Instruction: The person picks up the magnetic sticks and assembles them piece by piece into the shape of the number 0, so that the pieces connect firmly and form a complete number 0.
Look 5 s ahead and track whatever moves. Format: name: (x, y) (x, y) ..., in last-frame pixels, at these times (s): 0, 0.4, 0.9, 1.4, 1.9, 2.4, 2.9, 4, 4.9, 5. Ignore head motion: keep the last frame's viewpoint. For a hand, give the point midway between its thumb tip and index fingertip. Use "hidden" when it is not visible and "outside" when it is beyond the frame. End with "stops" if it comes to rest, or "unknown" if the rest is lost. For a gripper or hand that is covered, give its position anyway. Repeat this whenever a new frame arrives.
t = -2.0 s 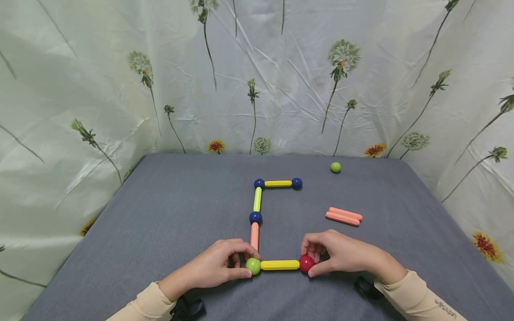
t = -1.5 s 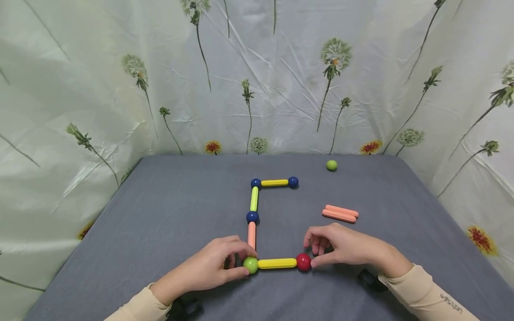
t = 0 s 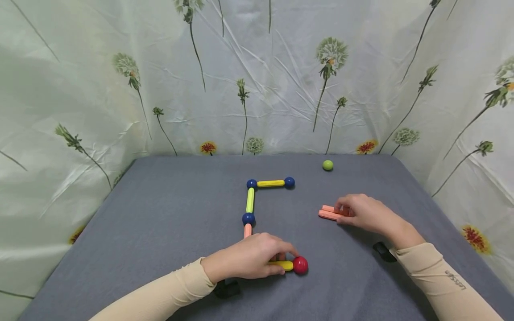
pink magnetic stick: (335, 217) (332, 218) (330, 221) (323, 222) (311, 225) (302, 231) (299, 234) (298, 237) stops
right hand: (334, 220) (333, 223) (331, 228) (323, 227) (310, 229) (302, 236) (298, 239) (297, 241) stops

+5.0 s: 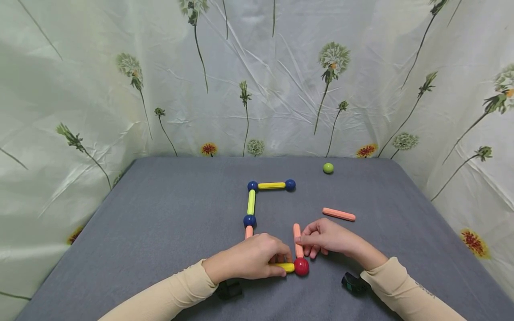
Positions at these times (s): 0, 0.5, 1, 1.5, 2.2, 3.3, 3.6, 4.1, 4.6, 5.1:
green magnetic ball: (328, 168) (328, 168) (328, 168) (328, 168) (328, 168) (328, 167) (328, 167) (329, 170) (327, 174) (321, 177)
left hand: (287, 274) (286, 274) (299, 268) (302, 270) stops
right hand: (296, 245) (301, 242) (317, 213) (328, 185) (329, 169) (326, 167) (328, 167) (327, 170) (326, 173) (318, 177)

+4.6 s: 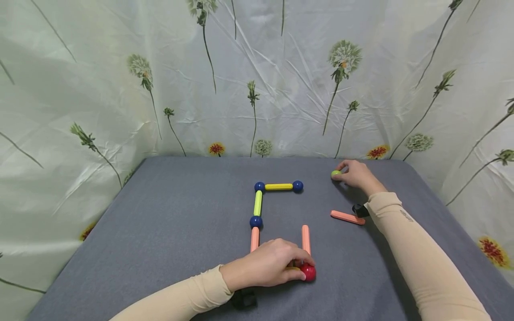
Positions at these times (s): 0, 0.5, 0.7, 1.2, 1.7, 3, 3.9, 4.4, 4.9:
green magnetic ball: (336, 176) (329, 179) (326, 181) (319, 190) (309, 204) (302, 219) stops
left hand: (309, 276) (309, 275) (309, 275) (309, 275) (309, 275) (309, 275) (309, 275) (297, 243) (276, 200)
right hand: (335, 175) (327, 179) (324, 182) (316, 190) (306, 203) (301, 219) (300, 221) (309, 215) (327, 207)

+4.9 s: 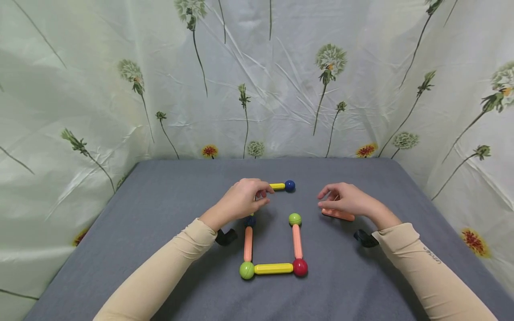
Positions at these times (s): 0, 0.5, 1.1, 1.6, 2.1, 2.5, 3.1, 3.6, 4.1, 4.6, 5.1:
pink magnetic stick: (338, 214) (338, 214) (338, 214) (336, 213) (325, 205) (311, 194) (297, 194) (294, 198) stops
left hand: (269, 200) (258, 186) (259, 186) stops
right hand: (318, 205) (329, 207) (334, 217) (334, 217) (323, 208) (310, 198) (295, 198) (292, 201) (290, 204) stops

